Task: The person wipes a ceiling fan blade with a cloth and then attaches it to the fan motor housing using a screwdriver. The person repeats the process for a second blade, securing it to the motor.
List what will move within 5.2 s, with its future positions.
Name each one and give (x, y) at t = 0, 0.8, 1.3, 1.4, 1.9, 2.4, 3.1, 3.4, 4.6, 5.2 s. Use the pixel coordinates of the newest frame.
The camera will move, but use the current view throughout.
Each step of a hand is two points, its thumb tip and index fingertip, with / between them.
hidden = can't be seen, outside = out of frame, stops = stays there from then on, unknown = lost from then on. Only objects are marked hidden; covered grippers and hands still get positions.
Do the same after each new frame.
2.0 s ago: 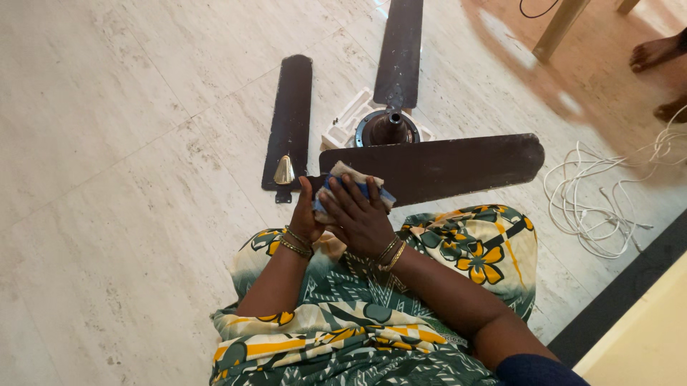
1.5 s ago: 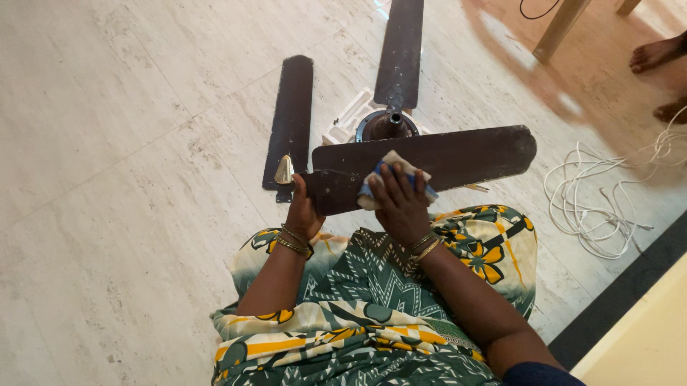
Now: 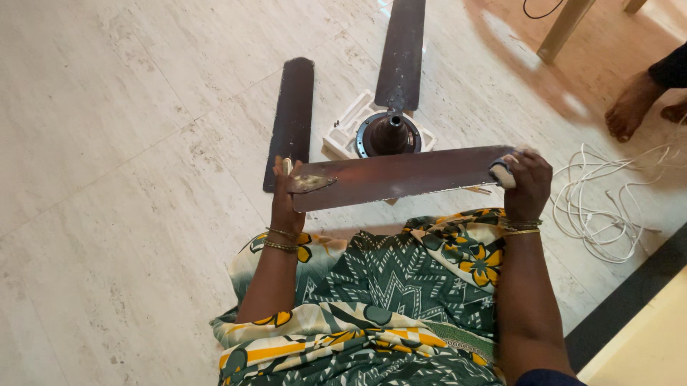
dark brown fan blade with gold ornament: (403, 176) (397, 182) (391, 172) (388, 172) (394, 166) (404, 175) (343, 114) (259, 87) (410, 164) (443, 195)
blue and beige striped cloth: (509, 168) (501, 171) (461, 159) (442, 159) (365, 177) (340, 174) (347, 183) (351, 209) (285, 178) (285, 178)
left hand: (272, 172)/(288, 157) (297, 180)/(315, 171) (289, 178)/(317, 167) (289, 177)/(317, 166) (290, 175)/(321, 166) (295, 175)/(327, 165) (231, 181)/(252, 156) (191, 199)/(204, 167) (283, 169)/(312, 160) (340, 197)/(345, 188)
right hand: (500, 166)/(507, 160) (501, 171)/(502, 156) (433, 169)/(462, 141) (411, 176)/(438, 145) (333, 210)/(349, 166) (309, 210)/(309, 172) (355, 201)/(339, 180) (354, 205)/(351, 192) (449, 177)/(443, 171) (490, 193)/(487, 188)

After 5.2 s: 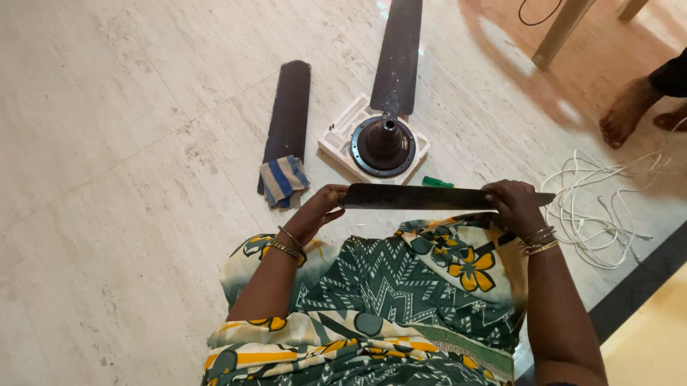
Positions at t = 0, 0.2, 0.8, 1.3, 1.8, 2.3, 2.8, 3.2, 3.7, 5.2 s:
dark brown fan blade with gold ornament: (442, 197) (447, 202) (436, 183) (457, 182) (518, 181) (508, 181) (509, 179) (511, 180) (524, 178) (523, 181)
fan motor housing with one attached blade: (383, 145) (383, 145) (383, 145) (383, 145) (383, 145) (399, 139) (396, 140) (394, 141) (395, 149) (389, 150)
left hand: (340, 197)/(346, 189) (356, 218)/(362, 204) (343, 191)/(350, 186) (357, 178)/(369, 185) (334, 168)/(328, 156) (343, 168)/(349, 143) (347, 168)/(348, 152) (349, 170)/(347, 156) (355, 181)/(352, 166) (412, 208)/(413, 196)
right hand: (488, 196)/(486, 191) (494, 197)/(490, 192) (454, 190)/(468, 164) (435, 198)/(416, 181) (508, 182)/(499, 160) (497, 181)/(483, 161) (494, 179)/(481, 159) (496, 177)/(482, 157) (500, 173)/(483, 158) (492, 182)/(471, 167)

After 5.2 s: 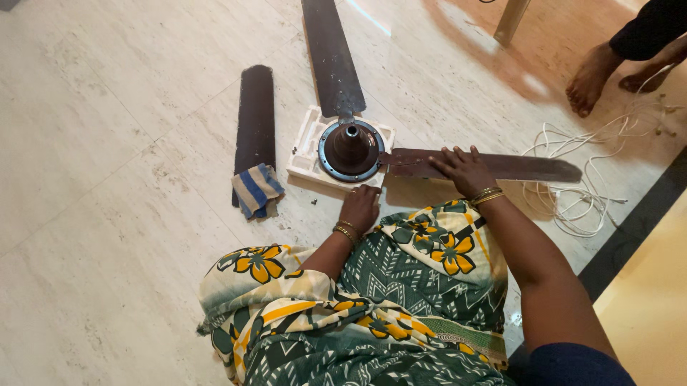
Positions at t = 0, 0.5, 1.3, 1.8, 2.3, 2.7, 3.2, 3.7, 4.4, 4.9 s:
dark brown fan blade with gold ornament: (481, 166) (471, 178) (466, 180) (466, 181) (462, 182) (462, 180) (464, 183) (466, 182) (466, 177) (465, 176)
left hand: (377, 206)/(377, 194) (409, 207)/(403, 174) (403, 208)/(406, 193) (299, 184)/(297, 186) (321, 203)/(309, 197) (309, 199)/(308, 195) (312, 200)/(310, 195) (318, 203)/(315, 196) (320, 203)/(317, 197) (328, 205)/(321, 200)
right hand: (453, 171)/(431, 158) (451, 181)/(427, 164) (446, 200)/(423, 168) (445, 195)/(423, 169) (434, 201)/(420, 171) (424, 163)/(430, 156) (427, 154)/(437, 160) (426, 153)/(431, 156) (428, 147)/(431, 141) (385, 215)/(393, 185)

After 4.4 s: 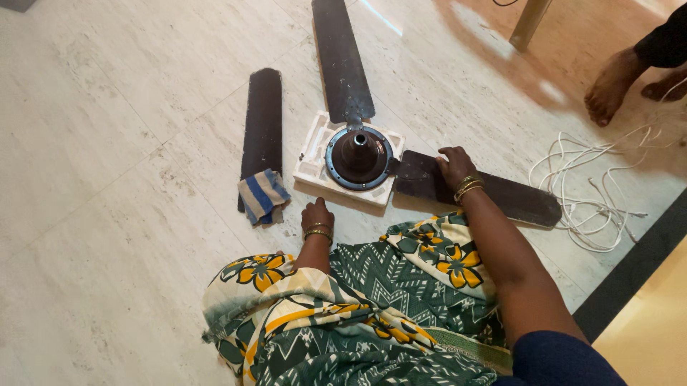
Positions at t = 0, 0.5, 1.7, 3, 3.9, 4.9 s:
left hand: (325, 212)/(322, 205) (333, 214)/(326, 209) (347, 218)/(342, 214) (338, 205)/(335, 204) (334, 214)/(332, 212) (371, 203)/(372, 203)
right hand: (437, 159)/(441, 153) (391, 226)/(400, 196) (397, 198)/(399, 190) (424, 199)/(428, 161) (421, 209)/(412, 174) (377, 211)/(375, 202)

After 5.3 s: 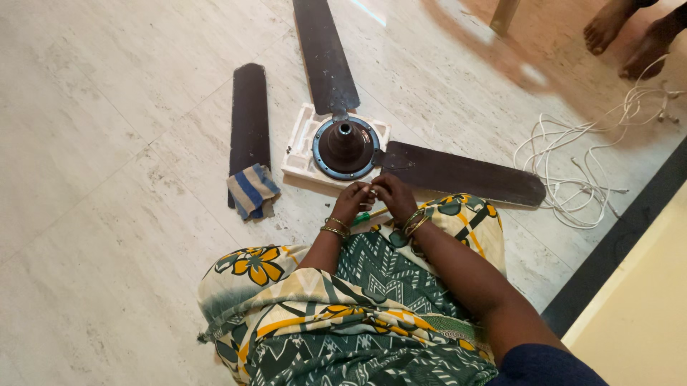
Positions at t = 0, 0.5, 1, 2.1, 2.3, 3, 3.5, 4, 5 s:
left hand: (366, 189)/(370, 190) (396, 181)/(397, 183) (388, 176)/(404, 178) (387, 179)/(399, 175) (389, 179)/(399, 175) (400, 183)/(400, 181) (389, 181)/(391, 174) stops
right hand: (374, 188)/(375, 184) (418, 158)/(420, 151) (396, 164)/(397, 159) (377, 157)/(377, 152) stops

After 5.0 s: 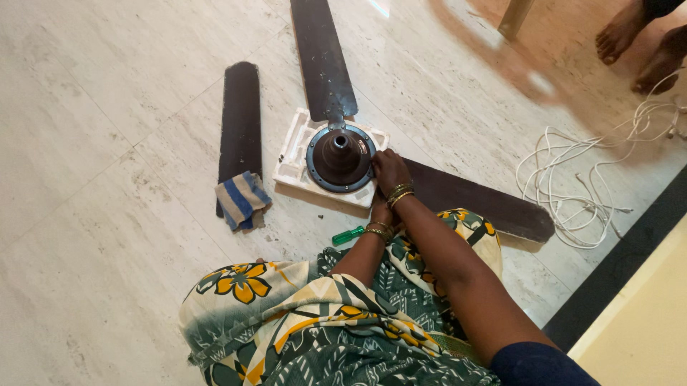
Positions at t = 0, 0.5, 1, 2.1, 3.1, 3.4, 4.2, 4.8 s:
green-handled screwdriver: (353, 233) (353, 233) (353, 233) (353, 233) (353, 233) (336, 240) (322, 235) (304, 246)
left hand: (391, 189)/(390, 180) (387, 190)/(392, 185) (388, 185)/(392, 180) (388, 188)/(390, 179) (389, 191)/(393, 186) (387, 194)/(396, 197) (384, 184)/(404, 205) (387, 190)/(398, 199)
right hand: (375, 164)/(375, 160) (373, 163)/(375, 159) (372, 163)/(377, 155) (371, 164)/(374, 159) (360, 186)/(360, 183) (343, 246)/(341, 239) (327, 224)/(320, 221) (326, 255)/(306, 249)

